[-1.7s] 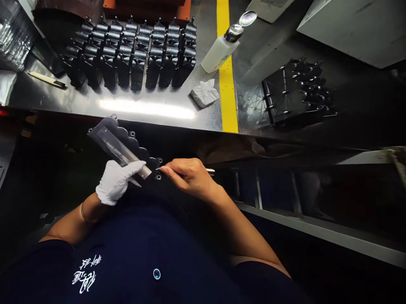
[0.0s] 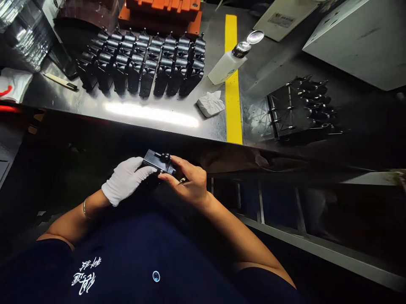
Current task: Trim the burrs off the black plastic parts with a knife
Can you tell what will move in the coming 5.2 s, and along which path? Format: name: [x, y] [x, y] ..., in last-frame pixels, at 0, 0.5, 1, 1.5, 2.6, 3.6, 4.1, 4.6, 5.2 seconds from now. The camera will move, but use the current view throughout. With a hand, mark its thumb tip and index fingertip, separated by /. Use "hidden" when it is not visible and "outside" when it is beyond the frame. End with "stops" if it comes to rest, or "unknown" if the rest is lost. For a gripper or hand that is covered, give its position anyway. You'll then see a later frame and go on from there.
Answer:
black plastic part: [157, 164] [151, 188] [152, 192] [152, 193] [153, 189] [156, 192] [156, 186] [157, 184] [152, 179]
slim trimming knife: [180, 181] [177, 184] [173, 187] [179, 175] [172, 186] [177, 196] [175, 191] [178, 186] [189, 177]
left hand: [154, 167]/[153, 166] [159, 171]/[157, 177] [157, 173]/[157, 181] [157, 175]/[157, 183] [158, 170]/[156, 176] [164, 175]/[159, 184] [158, 165]/[155, 174] [161, 160]/[154, 171] [157, 150]/[153, 166]
right hand: [161, 176]/[164, 158] [175, 177]/[161, 170] [171, 188]/[158, 176] [176, 175]/[166, 177] [176, 185]/[169, 192] [163, 207]/[188, 206] [167, 197]/[180, 195] [170, 192]/[183, 199] [178, 171]/[174, 176]

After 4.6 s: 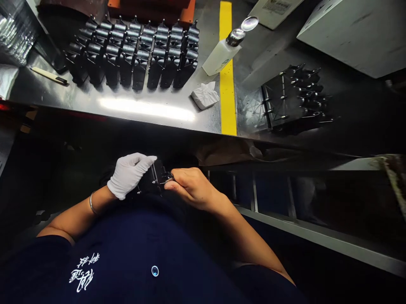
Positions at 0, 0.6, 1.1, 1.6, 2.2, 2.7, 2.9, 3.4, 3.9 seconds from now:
black plastic part: [152, 178] [147, 173] [146, 174] [148, 174] [161, 183] [168, 174] [156, 157] [117, 140] [39, 128]
slim trimming knife: [173, 179] [184, 169] [187, 169] [179, 170] [193, 202] hidden hidden hidden hidden
crumpled white cloth: [204, 95] [204, 95] [204, 95] [204, 95] [204, 95] [204, 95] [204, 95] [184, 102] [30, 73]
left hand: [156, 154]/[149, 165] [152, 144]/[149, 160] [153, 146]/[148, 163] [154, 145]/[145, 162] [160, 159]/[153, 168] [163, 152]/[156, 161] [155, 143]/[152, 150] [122, 124]/[121, 137] [52, 115]/[58, 140]
right hand: [165, 185]/[178, 191] [173, 164]/[170, 169] [172, 165]/[171, 171] [174, 173]/[168, 177] [188, 205]/[179, 210] [168, 193]/[181, 193] [185, 145]/[189, 145] [179, 106]/[185, 95] [30, 83]/[41, 76]

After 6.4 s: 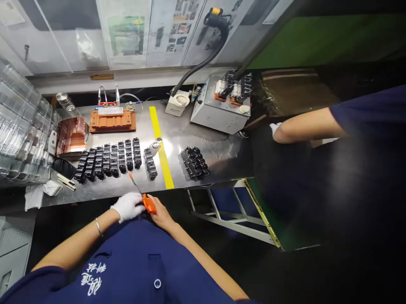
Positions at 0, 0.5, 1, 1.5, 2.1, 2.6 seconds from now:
black plastic part: [150, 164] [152, 163] [148, 159] [145, 146] stops
orange air blow gun: [148, 203] [188, 227] [193, 197] [174, 196] [153, 173] [133, 168]
left hand: [140, 199]/[139, 198] [155, 168]/[157, 164] [153, 163]/[154, 159] [133, 155]/[130, 148] [102, 159]/[91, 157] [87, 143]/[81, 137]
right hand: [145, 211]/[143, 197] [184, 224]/[188, 239] [187, 195]/[187, 208] [168, 193]/[171, 207] [144, 172]/[151, 180] [127, 162]/[135, 169]

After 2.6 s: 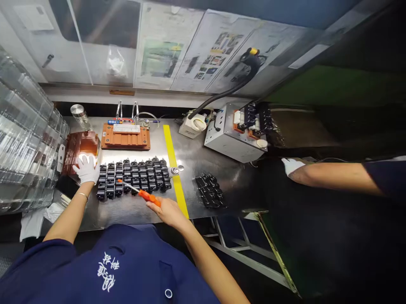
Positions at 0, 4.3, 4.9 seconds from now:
black plastic part: [165, 174] [165, 174] [153, 214]
orange air blow gun: [149, 198] [232, 253] [228, 250]
left hand: [98, 162]/[91, 155] [188, 170]/[182, 167] unknown
right hand: [149, 198]/[156, 203] [237, 260]/[238, 265] [232, 256]/[233, 262]

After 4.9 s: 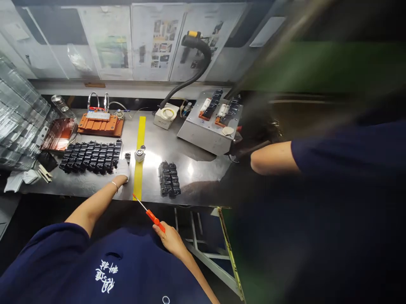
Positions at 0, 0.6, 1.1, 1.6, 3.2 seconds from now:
black plastic part: [104, 180] [78, 220] [46, 235] [25, 244] [22, 257]
orange air blow gun: [155, 220] [117, 238] [80, 231] [65, 246] [72, 239]
right hand: [154, 224]/[157, 232] [116, 238]/[131, 245] [78, 236]/[91, 243] [61, 252]/[77, 254] [68, 247]/[86, 248]

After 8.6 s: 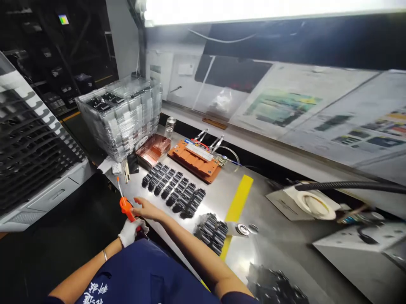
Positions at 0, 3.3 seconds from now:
left hand: [138, 207]/[140, 205] [74, 228]/[78, 227]

